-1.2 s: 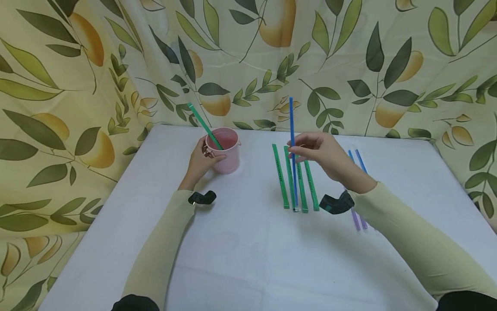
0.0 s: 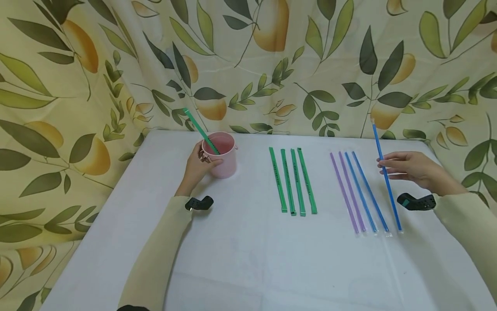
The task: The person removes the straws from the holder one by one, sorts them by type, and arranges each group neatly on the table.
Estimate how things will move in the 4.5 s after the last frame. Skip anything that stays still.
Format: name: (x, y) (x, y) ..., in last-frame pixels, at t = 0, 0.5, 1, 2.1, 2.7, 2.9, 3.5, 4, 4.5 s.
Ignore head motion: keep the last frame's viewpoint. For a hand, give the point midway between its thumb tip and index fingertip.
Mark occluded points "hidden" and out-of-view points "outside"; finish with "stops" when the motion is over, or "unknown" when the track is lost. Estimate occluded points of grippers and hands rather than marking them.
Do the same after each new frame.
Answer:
blue wrapped straw: (387, 177) (386, 181) hidden (379, 187) stops

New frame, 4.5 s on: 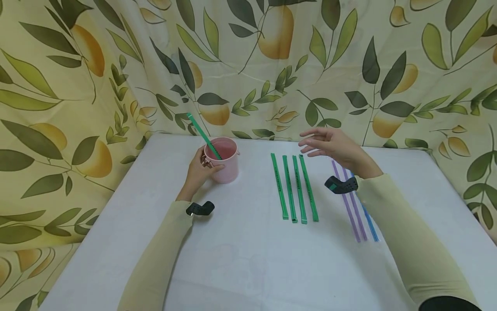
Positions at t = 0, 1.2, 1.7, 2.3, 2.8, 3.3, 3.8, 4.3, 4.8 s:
green wrapped straw: (207, 141) (207, 141) (207, 141) (206, 142) (204, 140) (206, 114) (228, 112) (275, 138) (309, 164)
right hand: (311, 139) (234, 130) (220, 135) (213, 140) (211, 137) (213, 107) (236, 105) (283, 126) (316, 150)

